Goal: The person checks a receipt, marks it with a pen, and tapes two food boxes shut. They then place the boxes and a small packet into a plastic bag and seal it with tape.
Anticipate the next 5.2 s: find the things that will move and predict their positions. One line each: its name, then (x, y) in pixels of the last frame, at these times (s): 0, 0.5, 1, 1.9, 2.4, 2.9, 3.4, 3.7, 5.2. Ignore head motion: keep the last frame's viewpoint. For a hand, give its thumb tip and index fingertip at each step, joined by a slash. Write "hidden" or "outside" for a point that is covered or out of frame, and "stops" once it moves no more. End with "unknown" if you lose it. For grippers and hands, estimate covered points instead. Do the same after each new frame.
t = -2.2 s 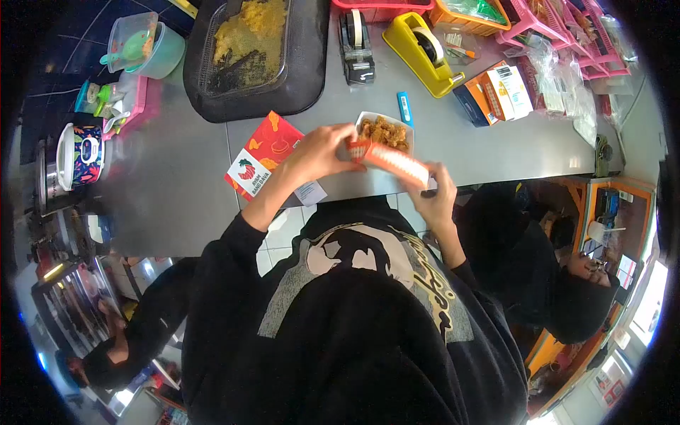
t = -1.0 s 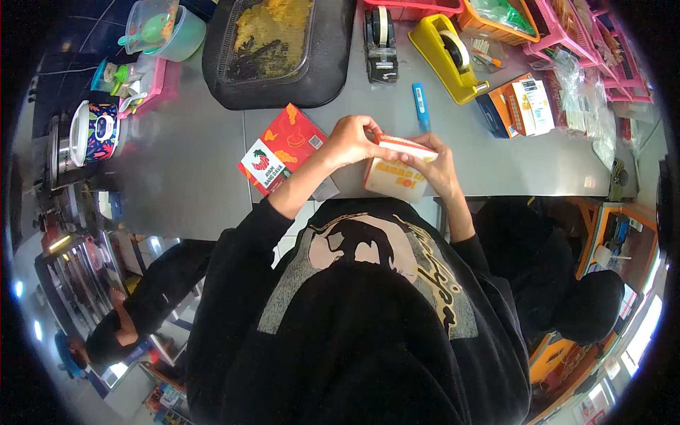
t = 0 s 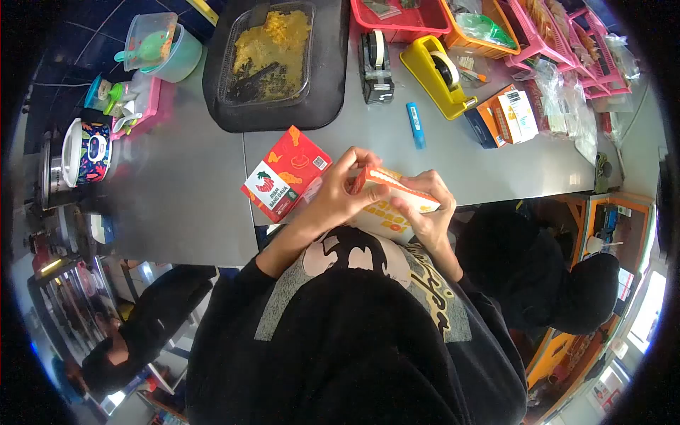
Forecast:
white food box with orange lettering: (391, 204) (384, 207) (392, 210) (401, 221) (266, 184) (287, 169) (291, 171) (295, 169) (291, 165)
white paper receipt: (312, 190) (312, 190) (312, 190) (312, 190) (321, 203) (327, 203) (334, 204) (342, 205) (290, 176)
left hand: (389, 191)/(379, 167) (380, 172)/(373, 171) (390, 180)/(382, 171) (400, 225)/(390, 191) (241, 179)/(245, 178) (264, 163)/(261, 167) (265, 161)/(262, 157) (268, 161)/(266, 159) (297, 186)/(270, 163)
right hand: (391, 197)/(405, 180) (480, 95)/(480, 94) (464, 98)/(456, 101) (407, 208)/(397, 174) (332, 188)/(346, 176) (340, 183)/(344, 166) (323, 188)/(325, 162) (359, 183)/(361, 156) (459, 120)/(456, 125)

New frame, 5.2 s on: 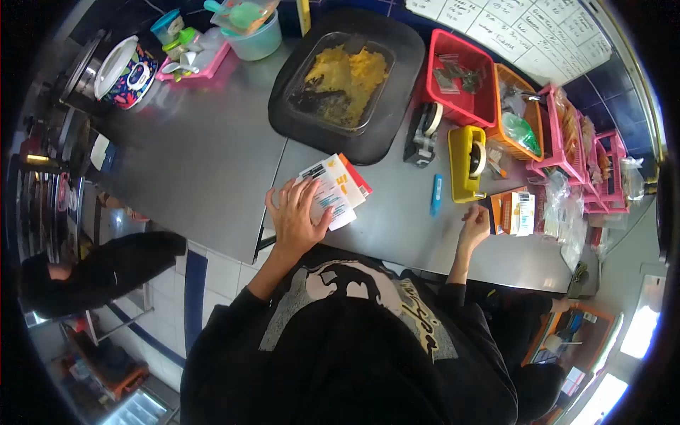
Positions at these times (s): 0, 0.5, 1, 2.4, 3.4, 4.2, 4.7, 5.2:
white food box with orange lettering: (334, 188) (330, 187) (342, 215) hidden hidden (485, 242) stops
red food box: (357, 181) (357, 181) (381, 205) hidden hidden (467, 254) stops
white paper receipt: (329, 197) (328, 191) (346, 217) hidden hidden (489, 250) stops
clear plastic bag: hidden hidden hidden (580, 246) (562, 294) (491, 333) (457, 309) (494, 352)
left hand: (330, 208)/(316, 178) (334, 214)/(325, 183) (330, 216)/(317, 194) (581, 252)/(588, 245) (549, 300)/(560, 263) (475, 313)/(471, 300) (471, 315)/(462, 299) (481, 324)/(459, 310)
right hand: (475, 203)/(470, 206) (342, 181)/(355, 148) (360, 218)/(384, 198) (586, 240)/(585, 240) (589, 286)/(587, 283) (534, 343)/(537, 342) (525, 340)/(526, 338) (523, 360)/(521, 363)

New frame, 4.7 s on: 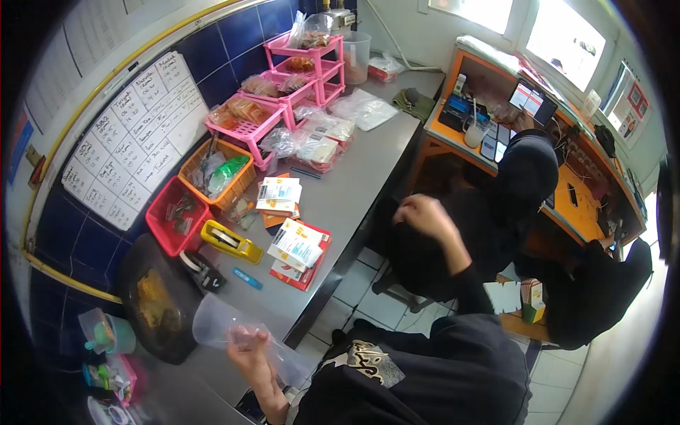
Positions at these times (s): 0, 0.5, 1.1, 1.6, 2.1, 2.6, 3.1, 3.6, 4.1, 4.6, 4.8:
white food box with orange lettering: (299, 243) (299, 243) (299, 243) (299, 243) (299, 243) (299, 243) (299, 243) (296, 250) (293, 240) (221, 328) (220, 326)
red food box: (297, 269) (297, 269) (297, 269) (297, 269) (297, 269) (297, 269) (297, 269) (299, 278) (290, 269) (236, 352) (235, 346)
white paper receipt: (294, 248) (294, 248) (294, 248) (294, 248) (294, 248) (294, 248) (294, 248) (299, 249) (301, 236) (226, 321) (222, 326)
clear plastic bag: (246, 338) (329, 302) (304, 313) (349, 304) (275, 268) (302, 343) (261, 363) (231, 341) (230, 329) (256, 352) (230, 343)
left hand: (262, 326)/(247, 328) (277, 317)/(258, 332) (231, 335)/(222, 334) (295, 344)/(245, 303) (252, 304)/(255, 303) (251, 387)/(238, 375) (243, 389)/(222, 374) (217, 377)/(216, 366) (233, 351)/(201, 330) (236, 360)/(211, 345) (237, 365)/(200, 353)
right hand: (404, 213)/(407, 208) (366, 257)/(371, 260) (385, 315)/(412, 291) (404, 295)/(411, 273) (380, 254)/(379, 242) (342, 281)/(336, 291) (316, 254)/(271, 245) (328, 247)/(284, 232) (324, 260)/(294, 239) (261, 339)/(224, 311) (252, 324)/(216, 309)

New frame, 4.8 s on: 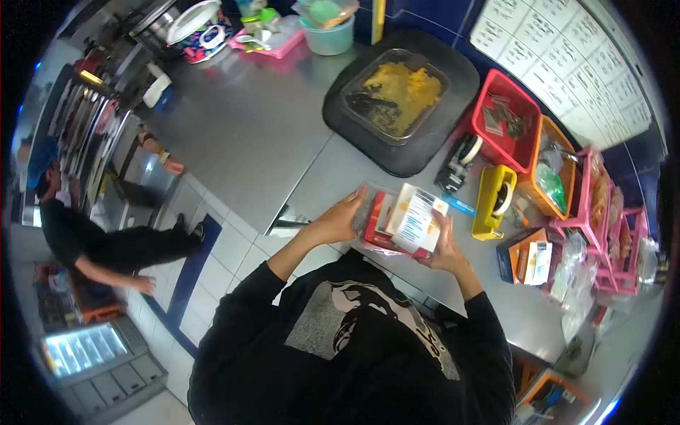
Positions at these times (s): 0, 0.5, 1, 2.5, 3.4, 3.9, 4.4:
white food box with orange lettering: (415, 217) (407, 205) (418, 213) (421, 234) (415, 237) (380, 237) (386, 236)
red food box: (382, 223) (427, 221) (438, 229) (395, 238) (388, 245) (411, 261) (414, 247)
white paper receipt: (416, 221) (400, 205) (412, 214) hidden (393, 221) (369, 232) (388, 234)
clear plastic bag: (391, 225) (403, 212) (428, 219) (422, 219) (422, 207) (434, 208) (445, 203)
left hand: (359, 229)/(368, 180) (374, 219)/(372, 171) (403, 244)/(403, 187) (359, 222)/(373, 188) (366, 174)/(346, 156) (388, 203)/(392, 145) (379, 199)/(380, 146)
right hand: (416, 250)/(434, 208) (436, 229)/(449, 195) (449, 230)/(453, 228) (400, 218)/(401, 195) (395, 237)/(383, 212) (360, 225)/(370, 195) (558, 171)/(558, 165)

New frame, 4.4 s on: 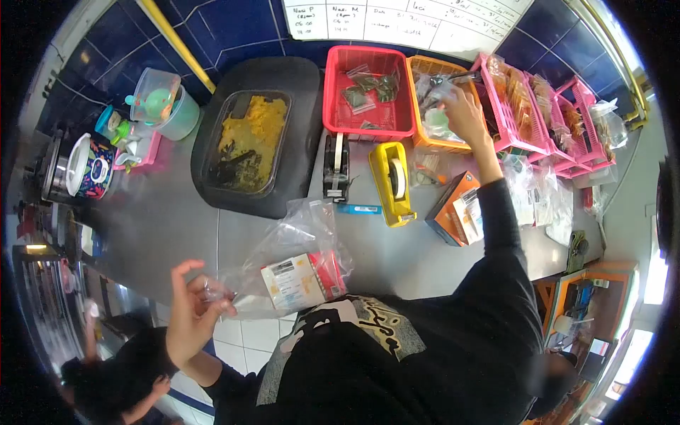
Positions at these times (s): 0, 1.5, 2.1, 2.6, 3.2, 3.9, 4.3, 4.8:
white food box with orange lettering: (294, 283) (294, 283) (294, 283) (294, 283) (275, 273) (268, 277) (300, 268) (330, 270)
red food box: (327, 274) (327, 274) (327, 274) (327, 274) (305, 279) (315, 299) (333, 276) (351, 252)
white paper receipt: (289, 283) (289, 283) (289, 283) (289, 283) (271, 267) (286, 274) (299, 279) (332, 283)
clear plastic bag: (289, 260) (223, 316) (252, 294) (228, 325) (263, 293) (294, 303) (294, 262) (340, 274)
left hand: (224, 298)/(199, 259) (215, 336)/(170, 313) (203, 326)/(167, 306) (201, 299)/(171, 300) (290, 274)/(258, 259) (210, 271)/(221, 273) (284, 259)/(279, 235) (324, 273)/(319, 263)
right hand: (445, 111)/(441, 105) (244, 318)/(226, 313) (269, 298)/(272, 286) (245, 308)/(212, 313) (227, 360)/(211, 357) (330, 315)/(358, 270) (413, 147)/(414, 150) (437, 150)/(435, 150)

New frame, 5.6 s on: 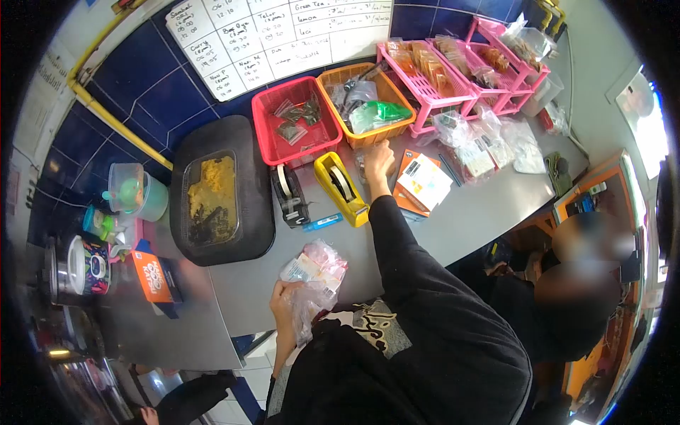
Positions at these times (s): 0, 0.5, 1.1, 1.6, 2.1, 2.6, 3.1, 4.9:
clear plastic bag: (313, 282) (309, 289) (297, 286) (295, 274) (288, 280) (295, 279) (305, 289) hidden
left hand: (294, 282)/(297, 283) (301, 295)/(299, 288) (298, 291)/(294, 282) (295, 284)/(289, 276) (294, 280)/(288, 275) (301, 288)/(291, 276) (298, 292)/(305, 284) (306, 132)/(305, 124)
right hand: (375, 146)/(379, 144) (341, 200)/(342, 199) (311, 284)/(304, 274) (307, 285)/(305, 284) (302, 283)/(310, 284) (303, 275)/(303, 270) (317, 274)/(320, 267) (472, 45)/(465, 41)

